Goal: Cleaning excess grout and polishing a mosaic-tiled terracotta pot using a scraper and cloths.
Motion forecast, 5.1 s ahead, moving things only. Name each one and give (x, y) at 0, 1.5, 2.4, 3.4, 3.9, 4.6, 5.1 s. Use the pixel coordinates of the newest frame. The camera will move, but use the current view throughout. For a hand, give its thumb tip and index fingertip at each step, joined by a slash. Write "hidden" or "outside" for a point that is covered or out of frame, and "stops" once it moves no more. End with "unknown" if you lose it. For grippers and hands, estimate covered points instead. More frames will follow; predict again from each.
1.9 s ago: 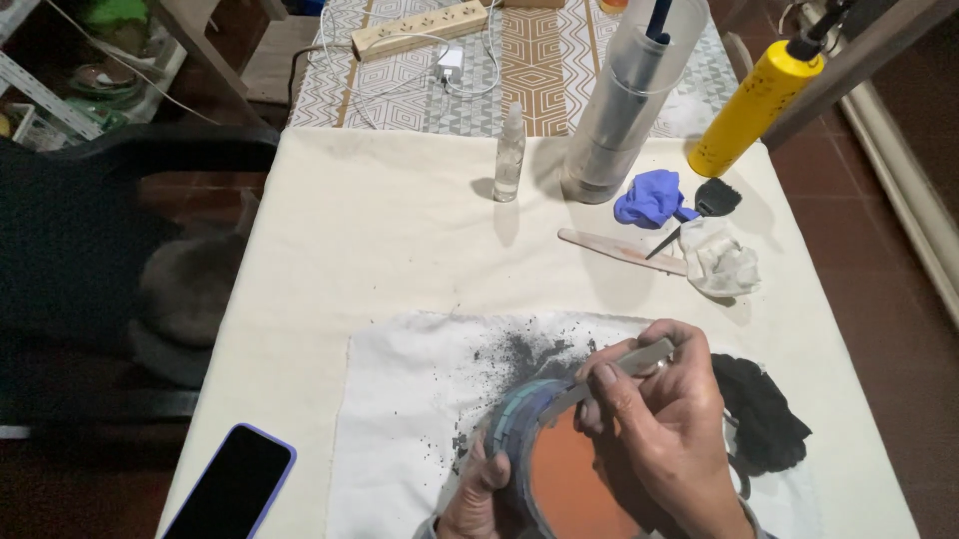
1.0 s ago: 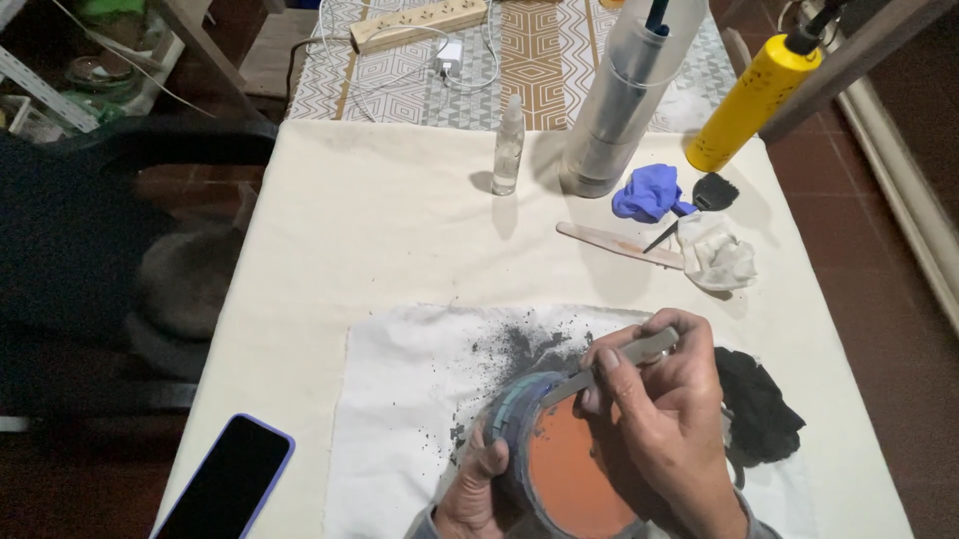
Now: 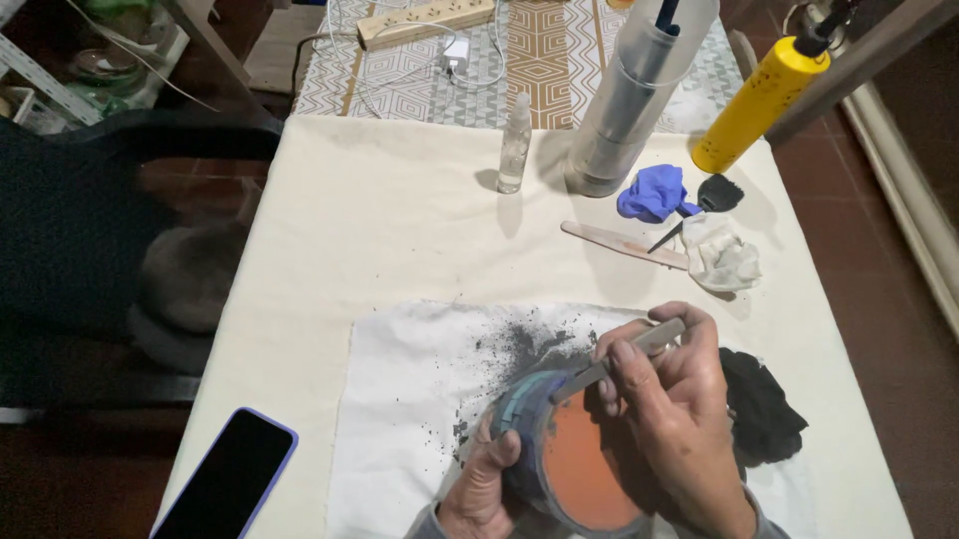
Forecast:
blue mosaic-tiled terracotta pot: (575, 454) (580, 431) stops
flat metal scraper: (617, 361) (670, 332) (635, 346) (653, 337) (637, 351) (631, 356) (625, 364)
left hand: (518, 436)/(547, 387) (520, 413)/(540, 375) stops
right hand: (625, 346)/(650, 309) (669, 321)/(689, 284) (629, 341)/(650, 311) (648, 328)/(665, 305) (625, 342)/(650, 317) (624, 346)/(641, 318) (612, 358)/(626, 327)

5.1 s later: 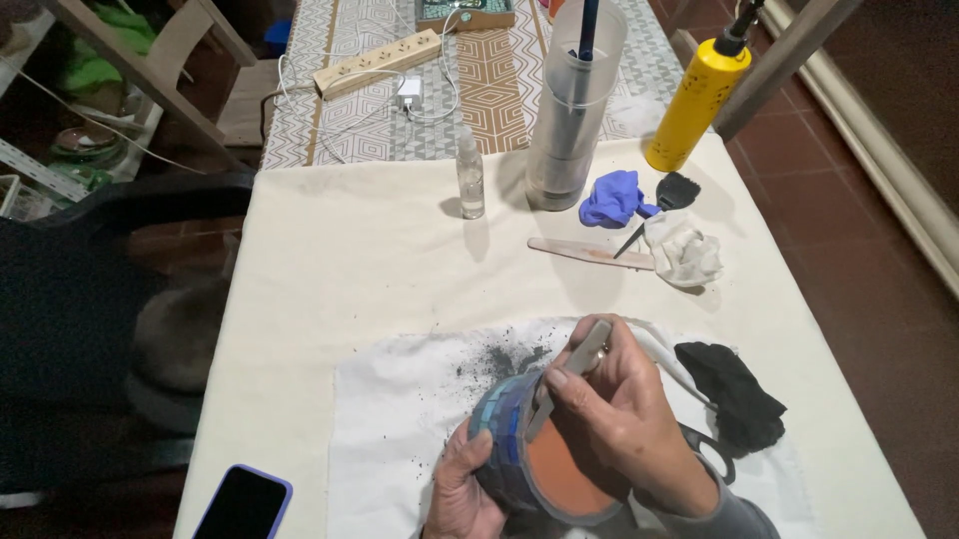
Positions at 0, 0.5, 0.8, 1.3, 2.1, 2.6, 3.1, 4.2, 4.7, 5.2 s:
blue mosaic-tiled terracotta pot: (548, 449) (542, 440) (538, 436) (485, 400) (489, 431) (484, 432) (491, 423) (540, 445) stops
flat metal scraper: (569, 377) (560, 387) (558, 376) (564, 420) (572, 478) (561, 488) (612, 429) (672, 393) (555, 366) (556, 361)
left hand: (493, 436)/(514, 394) (492, 432)/(509, 393) (485, 428)/(504, 392) (476, 458)/(446, 390) (451, 458)/(441, 399) (447, 459)/(444, 401) (428, 427)/(451, 386) (467, 438)/(493, 402) (478, 431)/(506, 394) (486, 435)/(512, 397)
right hand: (556, 374)/(567, 341) (546, 392)/(555, 352) (548, 382)/(557, 343) (597, 452)/(552, 426) (528, 472)/(548, 484) (543, 456)/(545, 460) (549, 534)/(564, 347) (682, 358)/(634, 394) (557, 357)/(563, 323) (553, 356)/(575, 304)

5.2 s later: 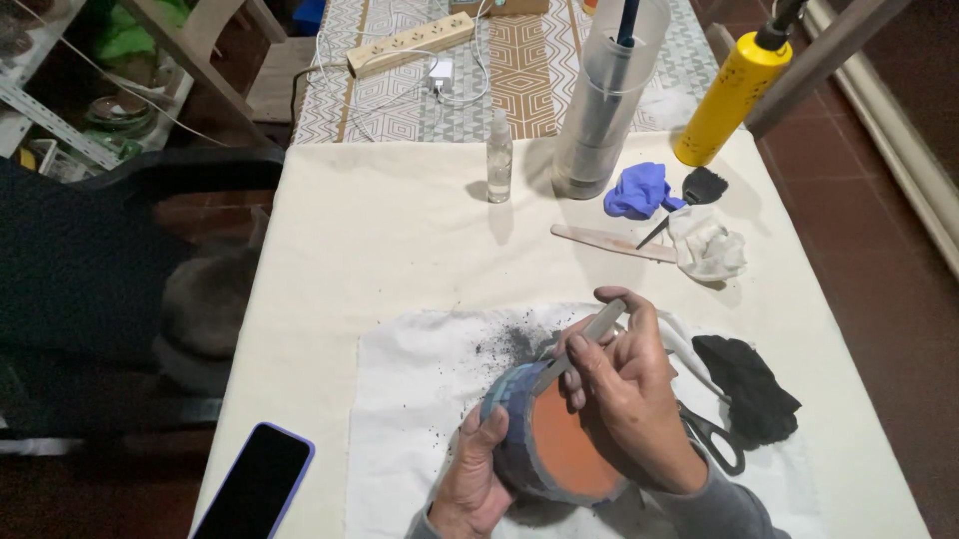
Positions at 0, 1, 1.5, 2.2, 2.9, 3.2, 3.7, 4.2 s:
blue mosaic-tiled terracotta pot: (554, 434) (557, 438) (561, 442) (558, 443) (558, 437) (499, 407) (474, 395) (485, 395)
flat metal scraper: (578, 346) (566, 371) (565, 391) (568, 375) (562, 402) (646, 342) (582, 520) hidden
left hand: (503, 413)/(529, 381) (504, 411)/(530, 385) (503, 411)/(531, 391) (503, 412)/(532, 388) (499, 408)/(525, 393) (501, 432)/(474, 361) (501, 446)/(444, 388) (451, 419)/(450, 368)
right hand: (576, 340)/(600, 293) (557, 372)/(574, 330) (559, 387)/(571, 344) (558, 380)/(574, 338) (558, 401)/(565, 353) (650, 318)/(633, 297) (544, 509)/(539, 532) (598, 494)/(613, 450)

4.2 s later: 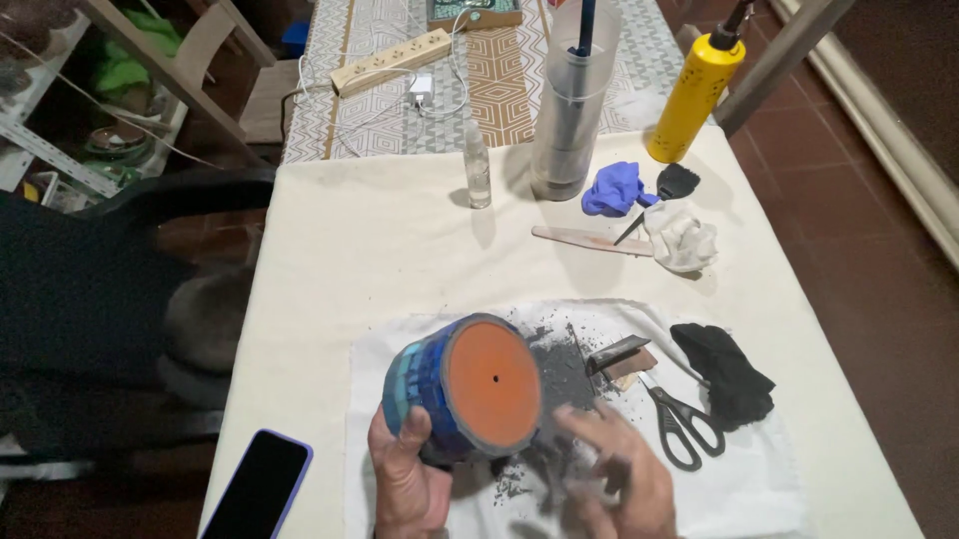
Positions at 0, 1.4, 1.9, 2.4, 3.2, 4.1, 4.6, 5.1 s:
blue mosaic-tiled terracotta pot: (463, 388) hidden hidden hidden (524, 434) stops
flat metal scraper: hidden (599, 317) (573, 336) (565, 342) (559, 350) (555, 352) (552, 347) (536, 360)
right hand: (572, 475)/(583, 431) (618, 304)/(589, 303) (574, 329)/(593, 312) (562, 336)/(581, 323) (558, 342)/(577, 333) (554, 345)/(572, 330) (557, 338)/(567, 329) (531, 357)/(543, 337)

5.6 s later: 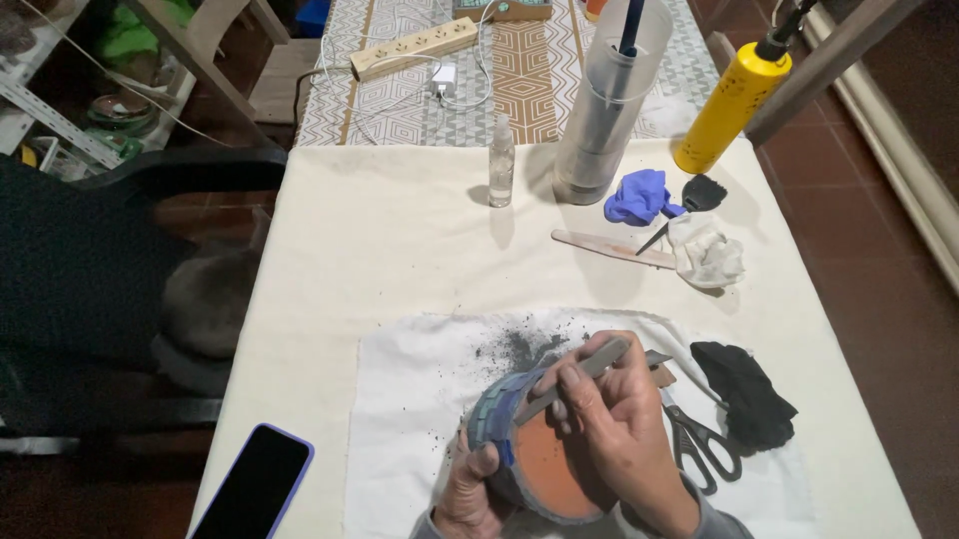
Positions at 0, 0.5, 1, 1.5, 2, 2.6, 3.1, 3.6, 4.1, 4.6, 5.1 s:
blue mosaic-tiled terracotta pot: (544, 445) (545, 445) (542, 444) (520, 431) (484, 408) (546, 424) (523, 428) (508, 399) (508, 405) (508, 397) (513, 395)
flat metal scraper: (571, 380) (585, 375) (568, 393) (682, 355) (639, 438) (600, 465) stops
dark sandpaper piece: (658, 361) (658, 361) (658, 361) (658, 361) (658, 361) (677, 373) (656, 324) (648, 353) (580, 428) (578, 428) (573, 456)
left hand: (500, 452)/(520, 390) (502, 453)/(523, 385) (499, 450)/(518, 390) (505, 470)/(497, 365) (538, 467)/(490, 417) (476, 421)/(510, 376) (431, 505)/(477, 458) (434, 425)/(471, 375) (448, 432)/(463, 377) (452, 428)/(471, 384) (459, 423)/(475, 377)
right hand: (568, 372)/(577, 352) (582, 364)/(595, 350) (561, 383)/(569, 362) (680, 329)/(658, 308) (616, 420)/(600, 399) (661, 389)/(657, 358) (679, 335)/(647, 306) (641, 393)/(637, 359) (584, 466)/(580, 451) (547, 495)/(565, 463) (568, 495)/(573, 482)

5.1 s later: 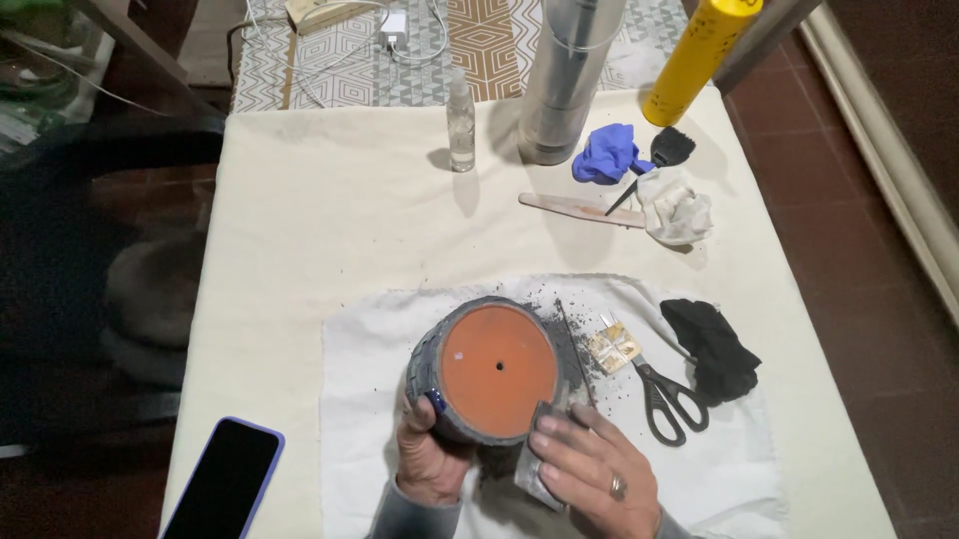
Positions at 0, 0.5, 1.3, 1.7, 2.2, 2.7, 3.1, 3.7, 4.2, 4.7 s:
blue mosaic-tiled terracotta pot: (485, 371) (463, 360) (471, 372) (491, 367) (498, 373) (495, 382) (508, 369) (513, 383) (514, 387) (506, 388)
dark sandpaper piece: (542, 457) (608, 357) (545, 428) (515, 434) (492, 432) (511, 456) (501, 437) (500, 433) (503, 446) (550, 455)
left hand: (430, 407)/(446, 356) (406, 401)/(426, 343) (418, 412)/(434, 359) (447, 410)/(447, 344) (454, 406)/(468, 357) (456, 408)/(461, 348) (460, 400)/(475, 360) (468, 408)/(478, 352) (476, 414)/(480, 362) (450, 407)/(467, 351)
right hand: (545, 470)/(549, 459) (613, 415)/(612, 346) (545, 427)/(539, 412) (506, 454)/(500, 429) (492, 453)/(484, 429) (508, 473)/(498, 447) (502, 476)/(490, 447) (506, 475)/(494, 435) (508, 476)/(496, 439) (551, 455)/(542, 444)

